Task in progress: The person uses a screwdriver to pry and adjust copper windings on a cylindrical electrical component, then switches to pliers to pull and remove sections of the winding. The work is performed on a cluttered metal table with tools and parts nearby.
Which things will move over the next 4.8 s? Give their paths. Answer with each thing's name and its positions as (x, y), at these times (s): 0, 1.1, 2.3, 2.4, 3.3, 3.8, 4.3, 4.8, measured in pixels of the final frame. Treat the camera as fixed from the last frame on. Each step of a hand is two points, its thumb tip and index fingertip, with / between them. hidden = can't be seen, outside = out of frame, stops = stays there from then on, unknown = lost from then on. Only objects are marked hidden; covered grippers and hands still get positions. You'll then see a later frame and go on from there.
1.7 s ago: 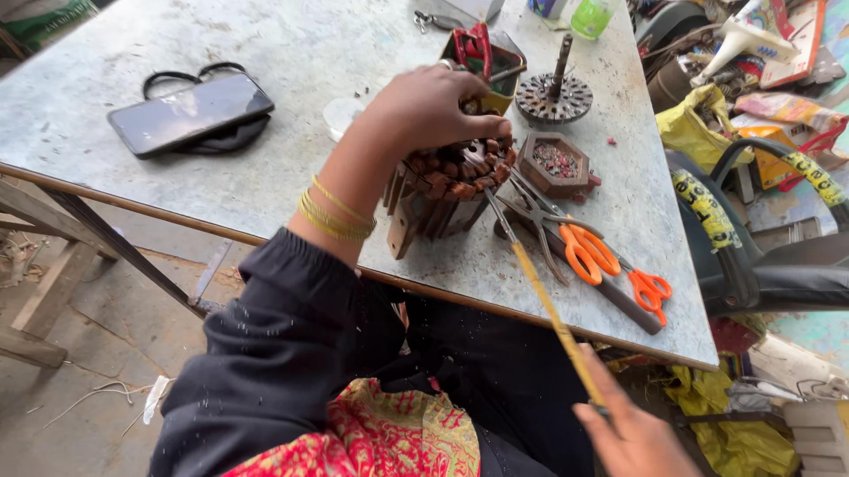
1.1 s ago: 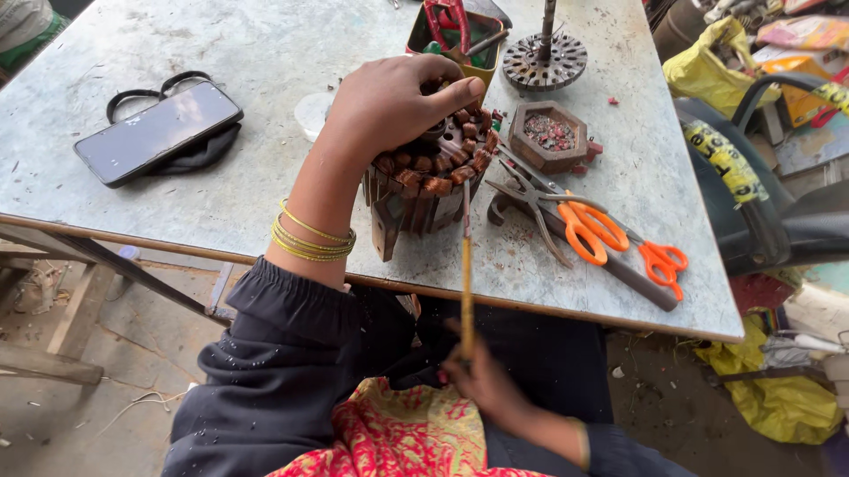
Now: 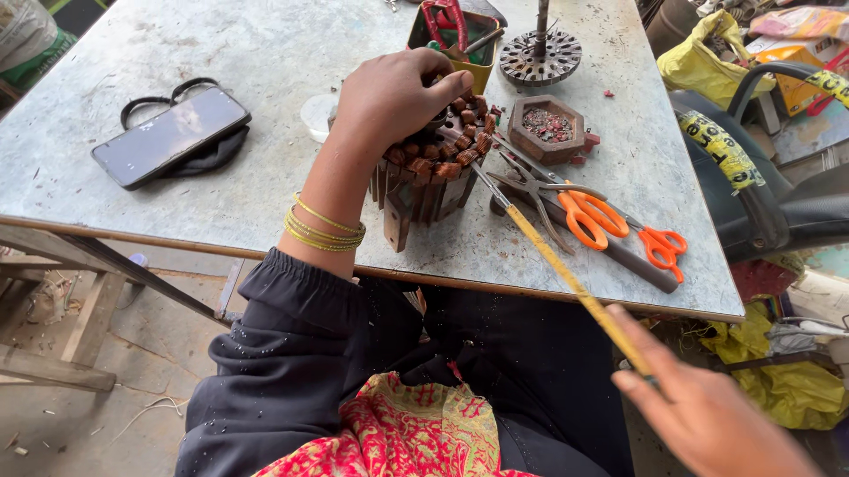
long yellow screwdriver with green handle: (564, 272) (479, 272) (505, 253) (525, 255) (571, 169) (559, 168) (586, 177) (586, 177)
metal long-nose pliers: (537, 191) (537, 191) (537, 191) (537, 191) (537, 191) (537, 191) (518, 247) (516, 240)
right hand: (628, 384)/(628, 306) (478, 341)/(477, 335) (533, 320)/(528, 330) (554, 314)/(557, 316) (613, 201)/(615, 186) (555, 192)/(549, 178) (523, 251)/(507, 238) (512, 242)/(495, 233)

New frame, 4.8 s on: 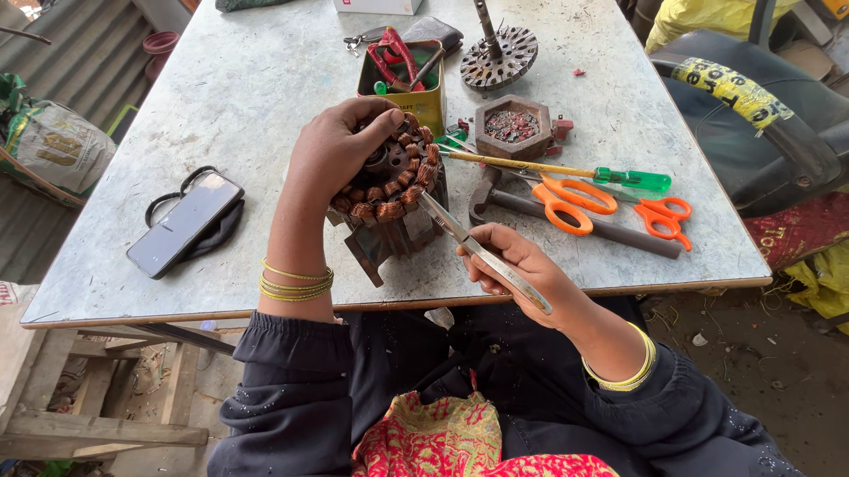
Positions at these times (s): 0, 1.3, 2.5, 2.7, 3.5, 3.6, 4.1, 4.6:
metal long-nose pliers: (483, 254) (468, 218) (441, 246) (453, 235) (445, 252) (451, 247) (474, 211) (523, 176)
small copper coil piece: hidden hidden hidden hidden hidden hidden (431, 168) (468, 137)
right hand: (479, 258)/(464, 252) (481, 240)/(483, 234) (463, 245)/(424, 268) (459, 250)/(447, 266) (454, 283)/(427, 280) (457, 266)/(436, 276) (477, 224)/(485, 208) (516, 205)/(513, 183)

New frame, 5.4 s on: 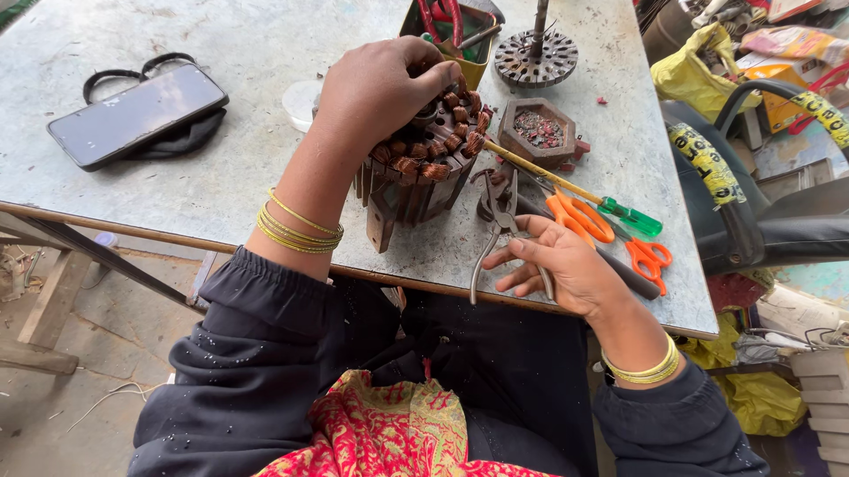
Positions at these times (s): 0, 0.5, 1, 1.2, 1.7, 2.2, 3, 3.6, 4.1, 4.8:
metal long-nose pliers: (505, 231) (535, 220) (566, 211) (530, 259) (534, 292) (531, 263) (474, 241) (472, 234) (463, 225) (483, 243)
small copper coil piece: (500, 172) (492, 186) (475, 257) (475, 257) (479, 254) (471, 198) stops
left hand: (455, 69)/(434, 62) (456, 74)/(439, 69) (458, 79)/(437, 74) (456, 82)/(436, 76) (458, 86)/(439, 80) (450, 75)/(417, 82) (444, 74)/(404, 83) stops
right hand: (524, 238)/(509, 226) (552, 230)/(549, 225) (582, 231)/(575, 213) (546, 278)/(540, 257) (545, 293)/(540, 284) (551, 278)/(544, 262) (481, 262)/(468, 234) (487, 256)/(475, 220) (515, 274)/(470, 217) (505, 275)/(497, 222)

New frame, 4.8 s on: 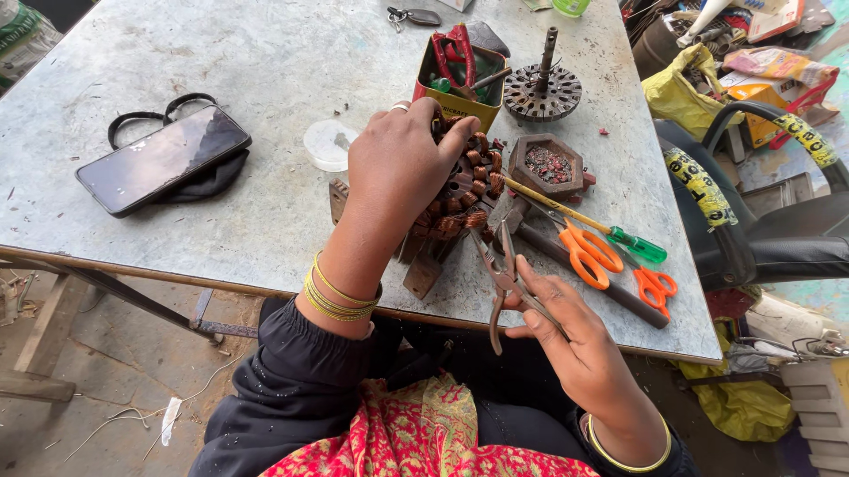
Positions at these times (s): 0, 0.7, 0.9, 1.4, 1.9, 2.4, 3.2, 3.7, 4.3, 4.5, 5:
metal long-nose pliers: (507, 282) (503, 264) (496, 260) (501, 272) (493, 270) (501, 258) (527, 249) (520, 247) (510, 254) (510, 274) (527, 264)
small copper coil piece: hidden hidden hidden hidden hidden (465, 217) (496, 206) (507, 198) (494, 210) (496, 226) (491, 198)
left hand: (471, 119)/(428, 124) (475, 121)/(428, 124) (494, 142)/(449, 86) (504, 210)/(478, 135) (507, 199)/(478, 125) (497, 125)/(459, 125) (495, 128)/(452, 129) (489, 127)/(450, 123) stops
right hand: (530, 315)/(520, 262) (526, 291)/(507, 235) (513, 289)/(503, 236) (517, 328)/(514, 239) (489, 321)/(465, 295) (506, 276)/(516, 247) (563, 324)/(543, 307) (518, 271)/(483, 246) (523, 275)/(487, 283) (528, 294)/(499, 290) (540, 294)/(502, 272)

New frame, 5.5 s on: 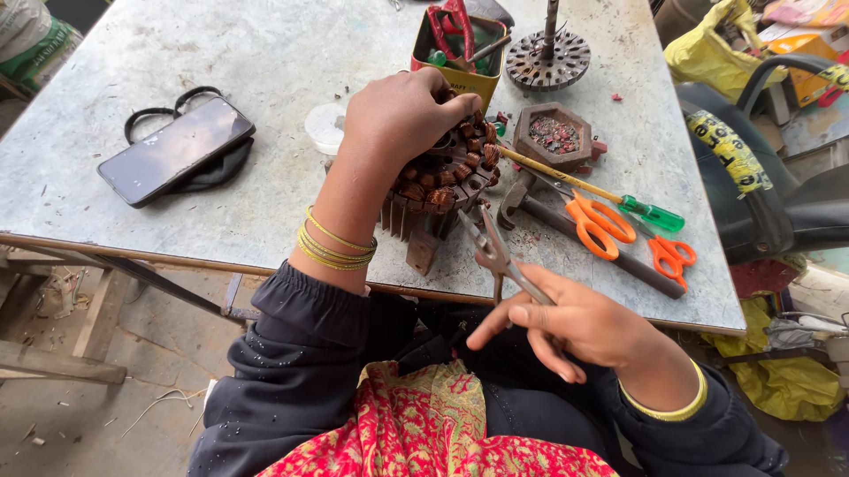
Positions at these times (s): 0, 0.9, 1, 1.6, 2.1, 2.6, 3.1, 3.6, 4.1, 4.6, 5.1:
cylindrical motor stator with copper windings: (431, 183) (417, 176) (419, 178) (425, 178) (416, 182) (413, 184) stops
metal long-nose pliers: (501, 265) (513, 245) (513, 244) (522, 225) (511, 221) (496, 227) (489, 232) (502, 226) (509, 217) (557, 206) (522, 228)
small copper coil piece: hidden hidden hidden hidden (469, 180) (467, 181) (466, 184) (456, 189) (460, 187) (542, 140) (524, 162)
left hand: (475, 101)/(441, 100) (446, 102)/(382, 104) (445, 105)/(381, 107) (457, 100)/(387, 111) (472, 98)/(425, 99) (463, 95)/(419, 103) (460, 98)/(415, 107) (463, 96)/(418, 103) (461, 94)/(415, 107) (455, 95)/(412, 107) (459, 97)/(420, 96)
right hand: (520, 305)/(484, 266) (531, 281)/(502, 246) (533, 281)/(503, 244) (534, 256)/(521, 236) (520, 230)/(502, 248) (512, 220)/(492, 250) (510, 268)/(486, 283) (507, 249)/(524, 249) (514, 245)/(531, 239) (569, 221)/(552, 253) (525, 224)/(485, 248)

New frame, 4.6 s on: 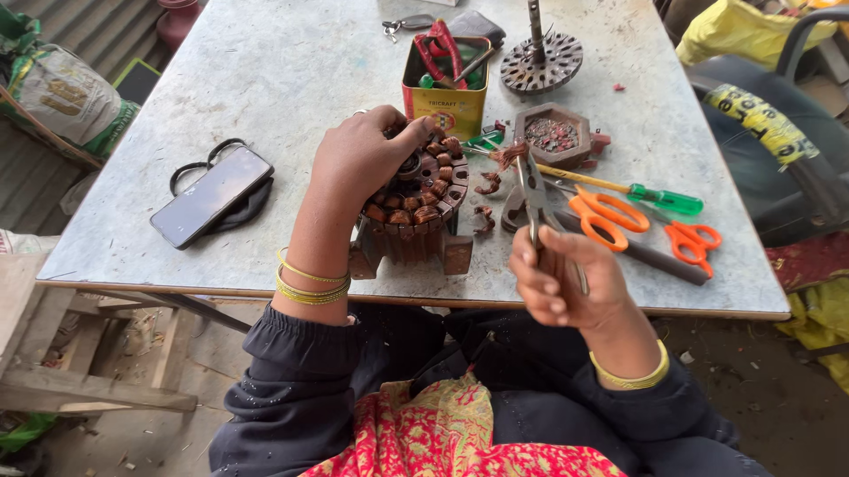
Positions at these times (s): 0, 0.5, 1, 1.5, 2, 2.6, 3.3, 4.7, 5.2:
cylindrical motor stator with copper windings: (410, 208) (409, 212) (408, 191) (395, 197) stops
metal long-nose pliers: (539, 215) (518, 239) (503, 239) (501, 249) (499, 254) (503, 250) (506, 246) (583, 246) (587, 244)
small copper coil piece: (509, 154) (497, 177) (497, 177) (497, 177) (497, 177) (497, 177) (497, 177) hidden hidden
left hand: (430, 122)/(398, 138) (433, 124)/(403, 127) (458, 237)/(457, 192) (440, 187)/(438, 178) (435, 187)/(440, 186) (498, 124)/(504, 114) (466, 195)/(494, 186) (468, 378)/(477, 367) (479, 408)/(487, 393)
right hand: (553, 228)/(538, 262) (521, 235)/(483, 262) (513, 244)/(480, 276) (513, 252)/(498, 298) (509, 255)/(491, 297) (512, 252)/(488, 286) (523, 249)/(469, 262) (583, 264)/(545, 254) (586, 263)/(548, 250)

